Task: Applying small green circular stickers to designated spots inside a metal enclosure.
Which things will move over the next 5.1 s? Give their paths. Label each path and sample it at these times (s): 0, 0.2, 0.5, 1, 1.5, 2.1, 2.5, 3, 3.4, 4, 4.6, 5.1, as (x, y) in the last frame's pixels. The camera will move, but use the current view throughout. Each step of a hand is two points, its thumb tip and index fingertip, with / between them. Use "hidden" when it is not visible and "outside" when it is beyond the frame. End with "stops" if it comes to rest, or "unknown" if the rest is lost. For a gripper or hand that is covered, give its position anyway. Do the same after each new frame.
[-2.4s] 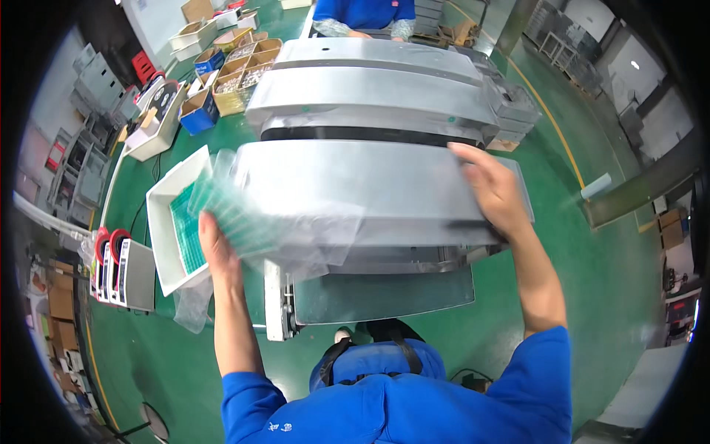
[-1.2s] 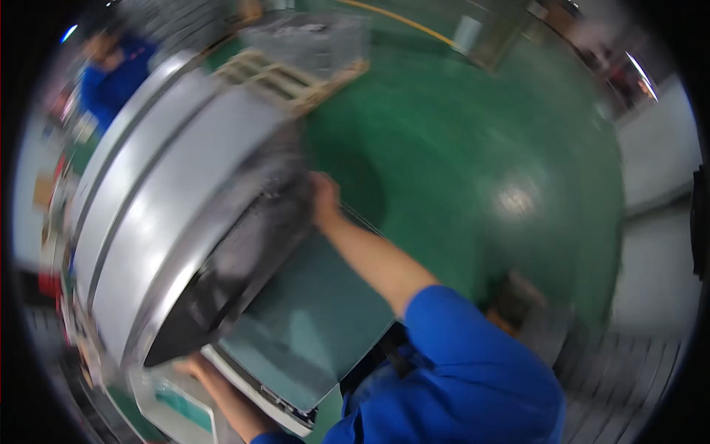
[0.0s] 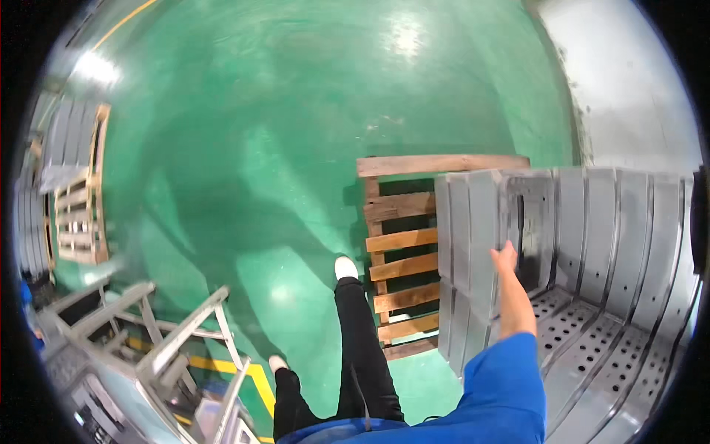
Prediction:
silver metal enclosure: (505, 242) (492, 241) (231, 407) (166, 426) stops
small green round sticker: hidden hidden hidden hidden hidden hidden hidden outside (136, 395) stops
left hand: (183, 435)/(183, 431) outside outside outside outside outside outside outside outside stops
right hand: (487, 248)/(505, 240) (494, 254)/(506, 239) outside outside outside outside outside outside (135, 397)/(134, 395) stops

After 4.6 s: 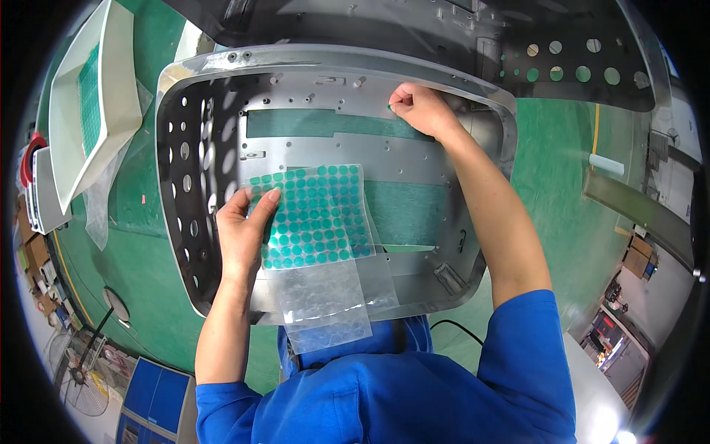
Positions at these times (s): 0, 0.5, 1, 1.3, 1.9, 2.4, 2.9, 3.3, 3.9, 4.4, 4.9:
green sticker sheets in clear plastic bag: (316, 233) (318, 232) (319, 234) (316, 236) (307, 301) (306, 313) (300, 308) (298, 304) (307, 307) stops
small green round sticker: hidden hidden hidden hidden hidden hidden hidden (314, 258) (340, 145) stops
left hand: (277, 192)/(275, 192) (281, 192)/(279, 194) (281, 191)/(280, 192) (275, 195)/(275, 194) (276, 274)/(270, 266) (273, 273)/(270, 265) (270, 271)/(270, 263) (266, 268)/(265, 263) (277, 276)/(273, 279) (275, 276)/(274, 272) (273, 274)/(273, 270)
right hand: (395, 106)/(395, 105) (393, 107)/(395, 104) (405, 121)/(396, 103) (399, 143)/(393, 109) (330, 259)/(320, 239) (332, 264)/(325, 259) (334, 258)/(327, 254) (336, 236)/(337, 233) (351, 142)/(352, 140) stops

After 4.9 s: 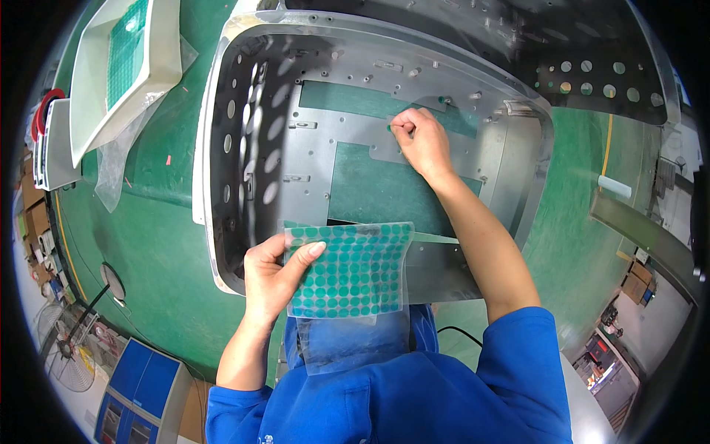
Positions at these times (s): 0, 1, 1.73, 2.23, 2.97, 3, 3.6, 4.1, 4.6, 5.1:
green sticker sheets in clear plastic bag: (349, 281) (351, 299) (360, 292) (361, 290) (363, 290) (364, 290) (325, 340) (308, 357) (322, 349) (321, 344)
left hand: (319, 245)/(317, 242) (325, 266)/(319, 257) (328, 257)/(325, 249) (332, 256)/(328, 246) (331, 256)/(327, 247) (330, 256)/(326, 246) (284, 326)/(273, 323) (278, 336)/(272, 331) (289, 336)/(285, 331) (290, 332)/(285, 326)
right hand: (395, 129)/(397, 125) (375, 254)/(369, 244) (407, 149)/(406, 147) (405, 150)/(406, 148) (404, 148)/(409, 143) (406, 148)/(410, 142) (354, 292)/(347, 284) (330, 312)/(324, 316) (323, 180)/(323, 180) (322, 179)/(324, 180)

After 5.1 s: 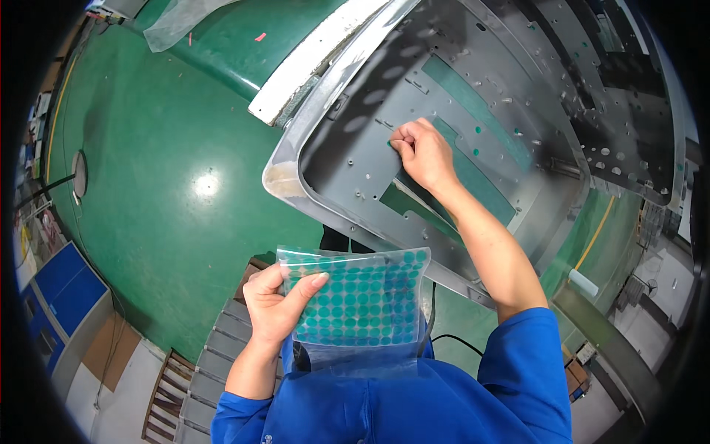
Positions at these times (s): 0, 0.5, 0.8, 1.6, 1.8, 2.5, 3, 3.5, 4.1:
green sticker sheets in clear plastic bag: (357, 304) (360, 302) (356, 307) (396, 320) (339, 310) (307, 310) (311, 311) (314, 310) (318, 310)
small green round sticker: hidden hidden hidden hidden (437, 222) (417, 228) stops
left hand: (322, 279)/(317, 270) (321, 275)/(317, 265) (312, 282)/(306, 272) (351, 285)/(345, 277) (285, 285)/(277, 271) (254, 280)/(248, 274) (259, 280)/(253, 272) (260, 279)/(254, 270) (265, 280)/(258, 269)
right hand: (398, 143)/(400, 144) (395, 145)/(398, 142) (399, 139)/(408, 128) (452, 273)/(456, 275) (443, 220)/(444, 220) (425, 226)/(425, 227) stops

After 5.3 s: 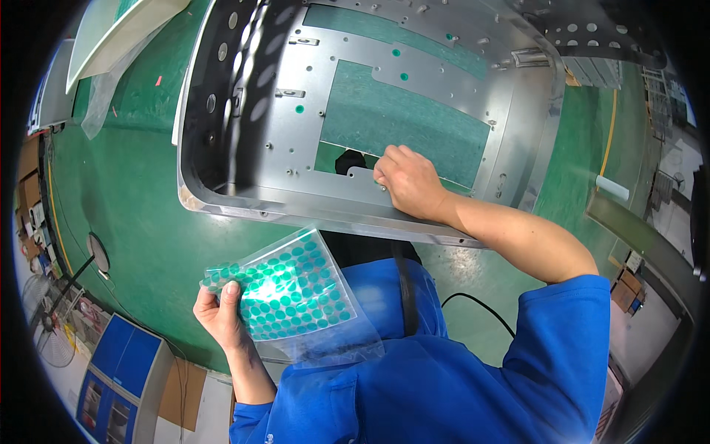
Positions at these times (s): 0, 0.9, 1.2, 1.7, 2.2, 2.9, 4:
green sticker sheets in clear plastic bag: (294, 296) (290, 297) (279, 298) (295, 147) (427, 99) (406, 112) (362, 77)
small green round sticker: hidden hidden hidden hidden hidden (518, 135) (477, 174)
left hand: (233, 283)/(227, 277) (229, 285)/(222, 277) (213, 285)/(211, 280) (193, 84)/(193, 66) outside (407, 40)/(403, 30) (365, 8)/(363, 2)
right hand: (383, 178)/(385, 177) (388, 180)/(382, 175) (379, 182)/(374, 166) (368, 183)/(365, 155) (521, 130)/(527, 118) (497, 145)/(506, 142) (473, 172)/(476, 173)

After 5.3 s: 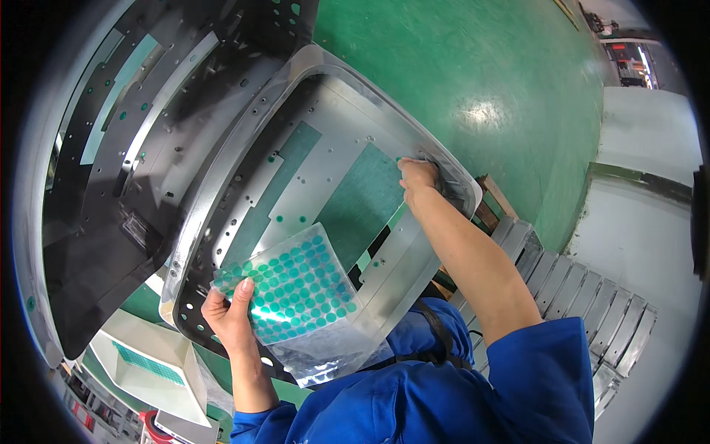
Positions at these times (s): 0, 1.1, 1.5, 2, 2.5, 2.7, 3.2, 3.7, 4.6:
green sticker sheets in clear plastic bag: (300, 297) (288, 341) (380, 403) (463, 358) (458, 332) (455, 320) (439, 321) (439, 321) (432, 342)
small green round sticker: hidden hidden hidden hidden (466, 345) (459, 326) (434, 240) (433, 239) (438, 291)
left hand: (248, 280)/(242, 277) (246, 337)/(238, 333) (365, 399)/(364, 402) (437, 357)/(449, 356) (445, 329)/(453, 327) (439, 317)/(440, 313) (423, 320)/(417, 319) (423, 320)/(416, 318) (420, 348)/(428, 346)
right hand: (396, 162)/(399, 160) (391, 179)/(395, 165) (375, 398)/(349, 390) (457, 351)/(449, 348) (460, 320)/(455, 313) (452, 299)/(452, 295) (432, 222)/(431, 218) (431, 222)/(430, 218) (426, 346)/(415, 341)

